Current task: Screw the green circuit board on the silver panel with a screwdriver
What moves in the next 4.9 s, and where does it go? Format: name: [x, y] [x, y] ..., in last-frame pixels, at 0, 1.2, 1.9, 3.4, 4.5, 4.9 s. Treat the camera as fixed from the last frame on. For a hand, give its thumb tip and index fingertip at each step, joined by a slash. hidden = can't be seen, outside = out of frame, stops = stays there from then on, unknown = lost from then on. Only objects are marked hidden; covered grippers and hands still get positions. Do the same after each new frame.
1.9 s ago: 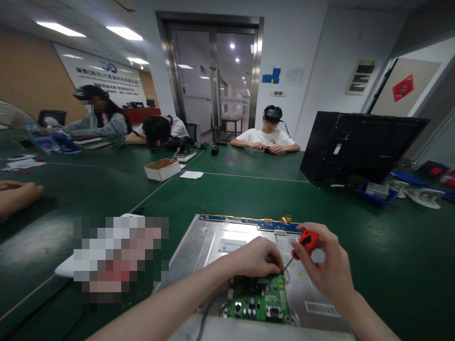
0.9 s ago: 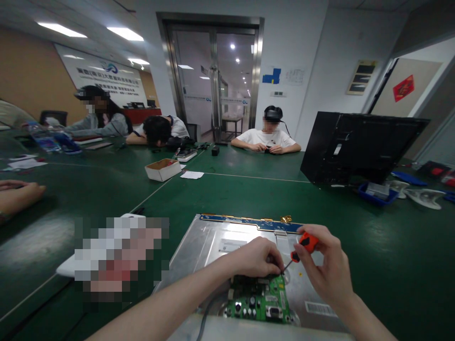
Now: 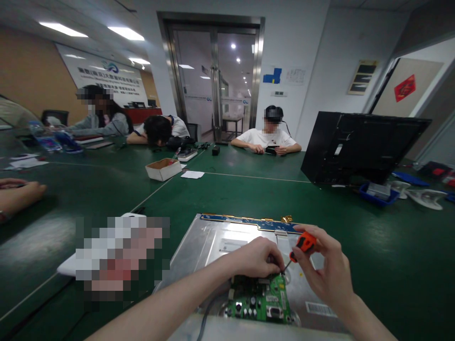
orange and black screwdriver: [301, 249] [300, 249] [294, 241] [302, 247] [294, 243] [302, 246]

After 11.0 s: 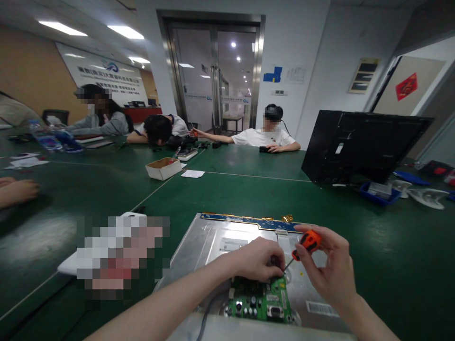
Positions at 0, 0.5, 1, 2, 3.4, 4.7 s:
right hand: [299, 246]/[308, 230] [298, 245]/[305, 221] [300, 246]/[305, 223] [299, 245]/[301, 222] [300, 245]/[303, 218] [300, 247]/[305, 217]

